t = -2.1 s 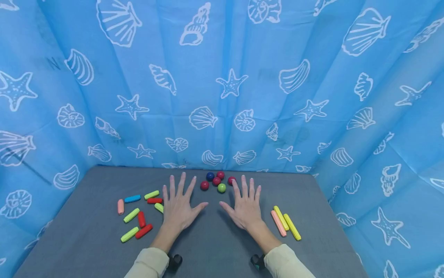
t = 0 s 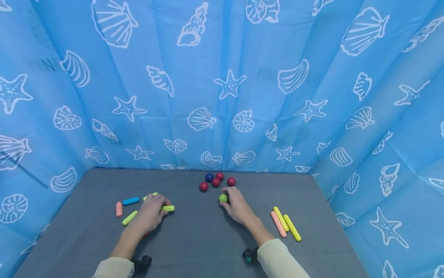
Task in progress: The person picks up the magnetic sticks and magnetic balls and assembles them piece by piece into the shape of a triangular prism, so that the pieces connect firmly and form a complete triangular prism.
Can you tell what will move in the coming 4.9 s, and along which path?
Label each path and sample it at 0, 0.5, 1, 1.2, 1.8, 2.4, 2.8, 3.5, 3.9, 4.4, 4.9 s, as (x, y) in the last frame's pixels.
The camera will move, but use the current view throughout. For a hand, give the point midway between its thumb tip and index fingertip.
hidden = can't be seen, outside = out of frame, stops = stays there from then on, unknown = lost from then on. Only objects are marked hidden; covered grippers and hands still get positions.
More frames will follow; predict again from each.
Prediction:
green magnetic ball: (223, 198) (221, 211) (226, 214) stops
short lime green magnetic stick: (168, 208) (203, 214) (213, 215) stops
red magnetic ball: (204, 187) (204, 187) (204, 187) (204, 187) (198, 189) (200, 217) stops
short red magnetic stick: (153, 203) (153, 203) (153, 203) (153, 203) (153, 203) (153, 203) (153, 203) (155, 203) (164, 204) (194, 194) (206, 203)
left hand: (174, 210) (209, 216) (212, 198) (207, 184) (205, 191) (208, 219) (207, 221) (162, 203) (168, 205) (198, 192) (212, 202)
right hand: (225, 197) (223, 212) (227, 215) stops

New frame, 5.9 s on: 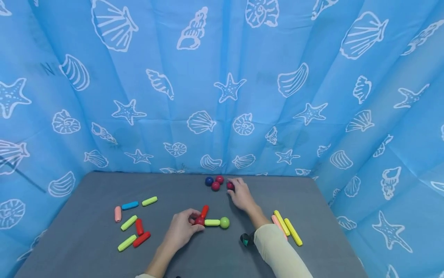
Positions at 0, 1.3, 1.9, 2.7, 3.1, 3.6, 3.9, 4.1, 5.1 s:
green magnetic ball: (225, 222) (205, 227) (202, 224) stops
short lime green magnetic stick: (212, 222) (207, 214) (207, 212) stops
red magnetic ball: (200, 222) (208, 204) (211, 202) stops
short red magnetic stick: (205, 212) (218, 209) stops
red magnetic ball: (230, 185) (229, 214) stops
short lime green magnetic stick: (150, 201) (150, 201) (151, 201) (196, 202) (217, 219) stops
short blue magnetic stick: (130, 205) (130, 205) (130, 205) (130, 205) (130, 205) (130, 205) (130, 205) (130, 205) (139, 199)
left hand: (207, 222) (212, 228) (159, 202) (199, 204) (220, 220) (209, 225) (208, 224) (209, 223) (146, 199)
right hand: (232, 185) (229, 216) stops

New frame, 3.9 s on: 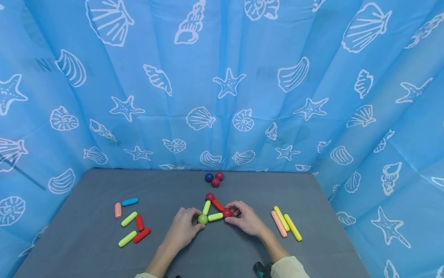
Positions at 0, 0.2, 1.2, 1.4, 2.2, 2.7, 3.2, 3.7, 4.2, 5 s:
green magnetic ball: (203, 219) (204, 219) (204, 220) (204, 220) (204, 220) (204, 220) (204, 220) (213, 221) stops
short lime green magnetic stick: (206, 207) (208, 206) (208, 207) (208, 207) (208, 207) (208, 207) (208, 207) (215, 205) stops
red magnetic ball: (228, 213) (228, 213) (228, 213) (228, 213) (228, 213) (228, 213) (228, 213) (236, 209) stops
short lime green magnetic stick: (215, 217) (216, 216) (216, 216) (216, 216) (216, 216) (216, 216) (216, 216) (224, 214) stops
short blue magnetic stick: (130, 202) (130, 202) (138, 196) (140, 195) (157, 191) (199, 209) (204, 211) (214, 214) stops
dark blue magnetic ball: (209, 178) (209, 178) (209, 178) (209, 178) (209, 178) (209, 178) (209, 178) (209, 178) (205, 180) (213, 203)
left hand: (208, 221) (209, 220) (145, 196) (144, 196) (164, 195) (207, 211) (211, 210) (211, 178) (211, 180) (220, 204)
right hand: (229, 214) (230, 214) (230, 214) (230, 214) (230, 214) (230, 214) (231, 214) (238, 210) stops

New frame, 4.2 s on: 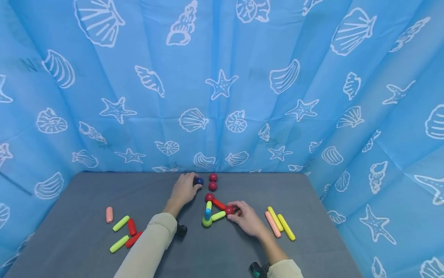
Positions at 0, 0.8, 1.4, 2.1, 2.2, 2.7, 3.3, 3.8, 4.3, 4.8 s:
green magnetic ball: (207, 222) (207, 222) (202, 216) (204, 210) (206, 209) stops
short lime green magnetic stick: (209, 206) (210, 206) (211, 205) (216, 208) (219, 210) stops
red magnetic ball: (210, 198) (210, 198) (217, 198) (228, 206) (231, 210) (231, 216) (232, 216) (232, 216) (232, 216) (231, 211)
short red magnetic stick: (219, 204) (219, 204) (221, 208) (223, 218) (224, 221) (220, 224) (221, 225) (221, 225) (221, 225) (224, 222)
red magnetic ball: (229, 210) (230, 210) (226, 218) (219, 230) (217, 233) (210, 233) (210, 234) (210, 234) (210, 234) (215, 233)
short lime green magnetic stick: (219, 215) (218, 215) (214, 217) (212, 219) (212, 220) (210, 214) (209, 216) stops
short blue magnetic stick: (207, 214) (207, 215) (203, 208) (206, 204) (209, 203) stops
dark blue magnetic ball: (198, 181) (207, 205) (204, 200) (208, 195) (211, 196) stops
short red magnetic stick: (132, 227) (132, 227) (132, 227) (142, 220) (148, 213) (209, 221) (211, 224) (211, 224) (211, 224) (215, 225)
red magnetic ball: (212, 186) (212, 186) (212, 186) (212, 186) (212, 186) (212, 186) (199, 184) (198, 183) (213, 208) (217, 217)
left hand: (204, 181) (214, 205) (146, 210) (148, 219) (157, 214) (215, 221) (203, 185) (202, 182) (215, 206) (209, 201)

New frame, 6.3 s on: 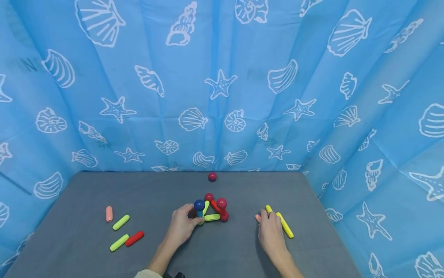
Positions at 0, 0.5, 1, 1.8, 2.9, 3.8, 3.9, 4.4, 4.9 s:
short red magnetic stick: (215, 206) (216, 206) (216, 204) (215, 203) (214, 202) (214, 202) (214, 202) (218, 206) (223, 210)
long pink magnetic stick: (259, 219) (237, 184) (211, 202) (213, 208) stops
short lime green magnetic stick: (121, 222) (121, 222) (121, 222) (121, 222) (122, 221) (200, 190) (208, 192) (214, 200) (214, 201)
left hand: (207, 215) (208, 214) (208, 215) (208, 215) (126, 217) (204, 192) (212, 195) (218, 201) (204, 211)
right hand: (264, 217) (238, 185) (214, 203) (221, 209) (222, 213) (221, 211) (221, 211) (222, 209) (222, 213)

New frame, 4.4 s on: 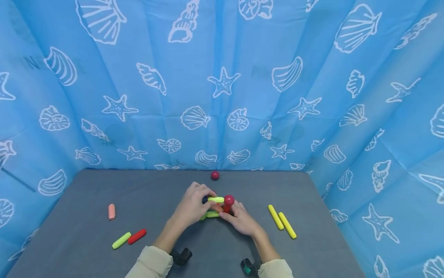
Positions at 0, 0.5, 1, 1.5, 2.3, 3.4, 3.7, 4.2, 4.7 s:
green magnetic ball: (202, 217) (200, 216) (209, 209) (224, 203) (227, 202) (227, 203) (226, 203) (212, 201) (207, 201)
short lime green magnetic stick: (206, 208) (207, 208) (214, 210) (222, 213) (220, 213) (220, 213) (220, 213) (210, 211) (206, 211)
red magnetic ball: (212, 195) (213, 195) (216, 210) (219, 227) (214, 225) (213, 225) (213, 225) (206, 226) (205, 227)
short red magnetic stick: (220, 205) (225, 210) (230, 214) (210, 218) (208, 212) (206, 208) (205, 207) (198, 217) (195, 218)
red magnetic ball: hidden hidden (221, 232) (214, 220) (203, 203) (203, 202) (203, 202) (189, 205) (185, 208)
short lime green magnetic stick: (212, 215) (211, 215) (213, 219) (214, 206) (215, 203) (215, 202) (215, 202) (202, 204) (198, 205)
short blue magnetic stick: (201, 209) (201, 208) (211, 202) (226, 201) (228, 198) (228, 198) (228, 197) (213, 194) (207, 194)
dark blue magnetic ball: (205, 200) (202, 199) (214, 194) (227, 194) (229, 191) (229, 189) (229, 189) (214, 185) (207, 185)
short red magnetic stick: (227, 208) (227, 209) (222, 227) (201, 206) (203, 198) (204, 195) (204, 195) (189, 200) (184, 204)
red magnetic ball: (229, 200) (229, 201) (224, 220) (201, 199) (203, 190) (204, 186) (204, 186) (188, 191) (183, 195)
long pink magnetic stick: (217, 208) (216, 207) (214, 205) (212, 203) (215, 198) (216, 196) (216, 196) (201, 197) (196, 198)
short lime green magnetic stick: (216, 199) (216, 200) (219, 206) (214, 195) (216, 190) (217, 188) (217, 188) (201, 189) (195, 190)
short red magnetic stick: (137, 236) (137, 236) (137, 236) (137, 236) (137, 236) (211, 212) (214, 218) (209, 220) (208, 220)
left hand: (221, 201) (206, 210) (216, 219) (207, 209) (153, 216) (218, 213) (221, 219) (196, 203) (194, 209)
right hand: (224, 208) (224, 212) (228, 213) (230, 205) (228, 201) (227, 201) (226, 201) (219, 197) (219, 182)

